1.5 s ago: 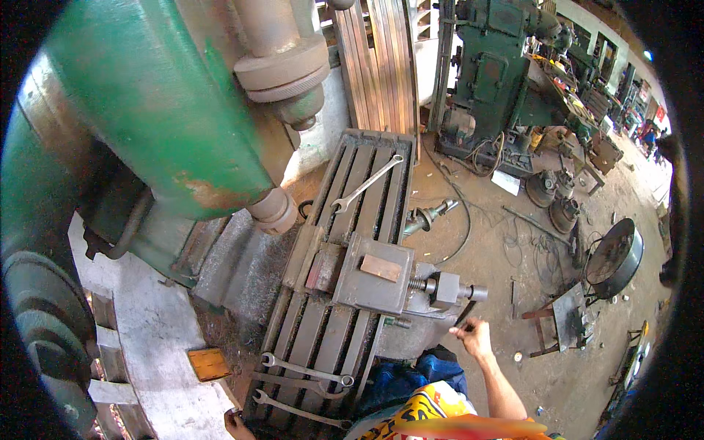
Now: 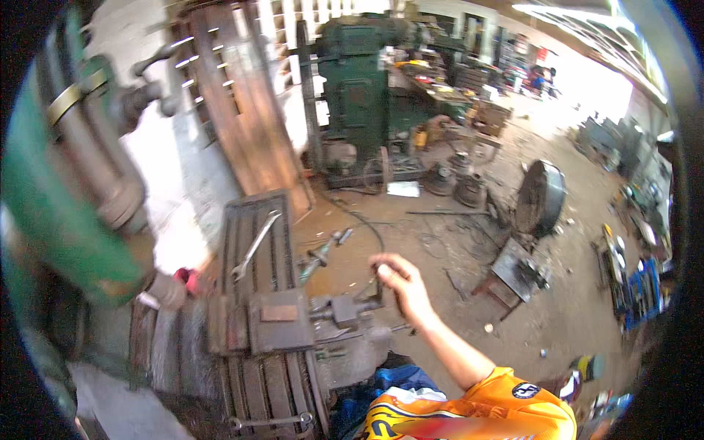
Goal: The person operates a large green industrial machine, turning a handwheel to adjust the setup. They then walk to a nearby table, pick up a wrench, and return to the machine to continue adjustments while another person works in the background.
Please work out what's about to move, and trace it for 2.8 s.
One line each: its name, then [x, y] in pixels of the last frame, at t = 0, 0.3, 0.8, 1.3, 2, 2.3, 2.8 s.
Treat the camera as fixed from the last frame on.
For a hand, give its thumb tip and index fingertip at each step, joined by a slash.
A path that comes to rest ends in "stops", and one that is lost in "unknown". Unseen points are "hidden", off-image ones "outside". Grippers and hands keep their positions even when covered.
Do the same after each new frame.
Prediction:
metal vise handle: [380, 289] [386, 319] [377, 307] [377, 326] [384, 331] [383, 326] [371, 279]
right hand: [380, 276]/[376, 270] [395, 347]/[387, 353] [355, 329]/[385, 292] [362, 336]/[376, 310] [387, 328]/[384, 331] [381, 308]/[376, 310] [354, 260]/[344, 261]

